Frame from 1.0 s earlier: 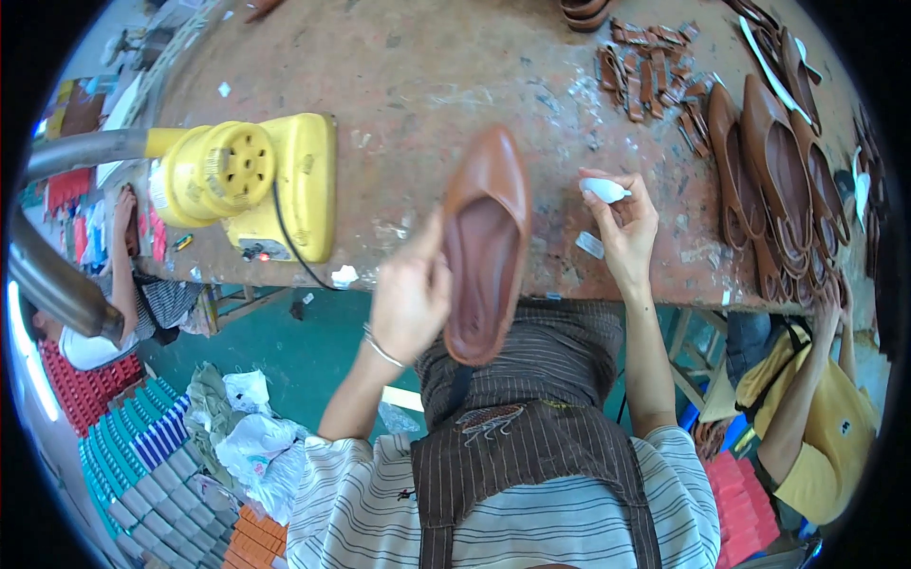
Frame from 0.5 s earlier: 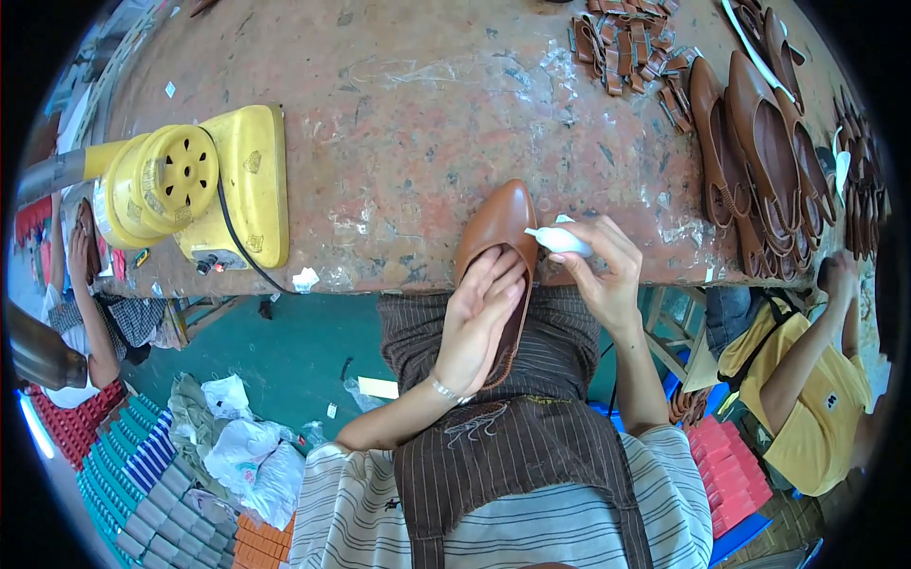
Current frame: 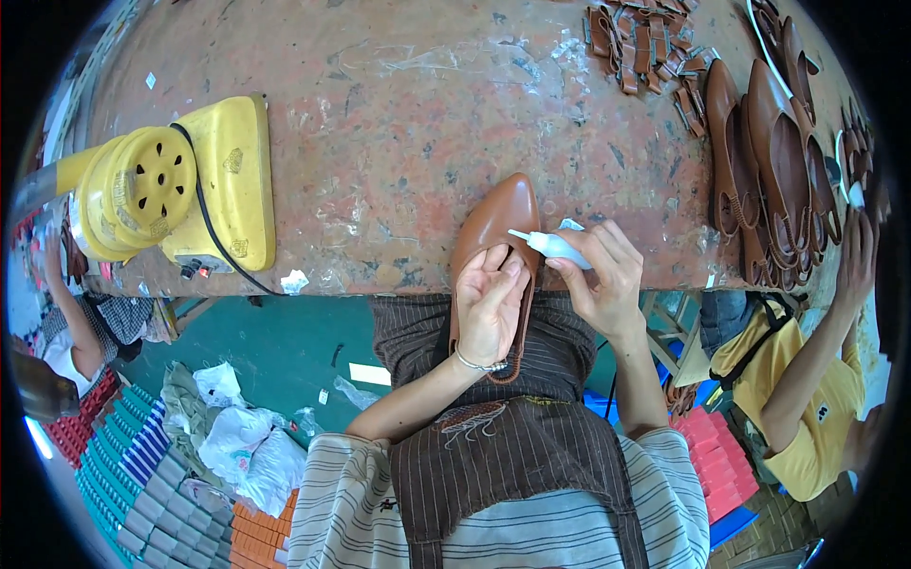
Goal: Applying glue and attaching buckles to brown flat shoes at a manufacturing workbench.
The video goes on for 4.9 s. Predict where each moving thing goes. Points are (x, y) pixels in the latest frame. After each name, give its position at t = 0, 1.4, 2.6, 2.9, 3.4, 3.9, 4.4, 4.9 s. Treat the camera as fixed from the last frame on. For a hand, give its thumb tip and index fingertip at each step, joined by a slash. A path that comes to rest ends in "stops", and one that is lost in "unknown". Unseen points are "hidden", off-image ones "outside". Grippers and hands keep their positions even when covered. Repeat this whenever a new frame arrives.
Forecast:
brown flat shoe: (497, 265) (496, 266) (491, 264) (492, 265) (494, 266) (492, 266) (155, 56) (189, 45)
small white glue bottle: (555, 248) (563, 245) (544, 115) stops
brown strap buckle: hidden hidden (636, 149) (505, 220) (505, 221) (504, 224) hidden (149, 73)
left hand: (514, 268)/(506, 253) (510, 268)/(503, 248) (501, 253)/(495, 256) (497, 249)/(506, 231) (493, 245)/(507, 226) (494, 242)/(501, 231) unknown
right hand: (551, 258)/(563, 238) (561, 255)/(570, 237) (651, 152)/(640, 148) (536, 227)/(536, 223) (526, 221)/(534, 220) (550, 213)/(561, 208) (631, 180)/(645, 144) (721, 127)/(731, 104)

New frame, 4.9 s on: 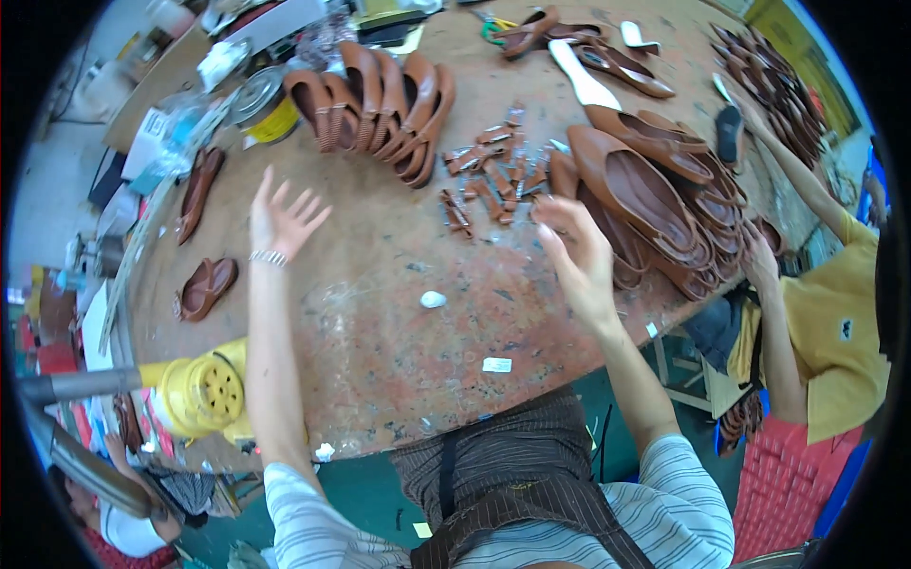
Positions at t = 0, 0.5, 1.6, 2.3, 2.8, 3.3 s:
small white glue bottle: (433, 299) (433, 299) (433, 299) (533, 324) (531, 343) (499, 374)
stack of brown flat shoes: (379, 110) (377, 121) (292, 314) (328, 345) stops
brown flat shoe: (309, 105) (316, 112) (333, 294) (384, 296) (442, 421) (429, 414)
left hand: (270, 167)/(289, 182) (349, 135)/(347, 119) (298, 343)/(285, 323) (353, 292)/(345, 257) (430, 429)/(410, 395) (459, 404)/(438, 373)
right hand: (540, 232)/(543, 204) (415, 121)/(451, 94) (445, 313)/(442, 271) (531, 325)/(537, 314) (527, 349)/(533, 332) (501, 380)/(499, 363)

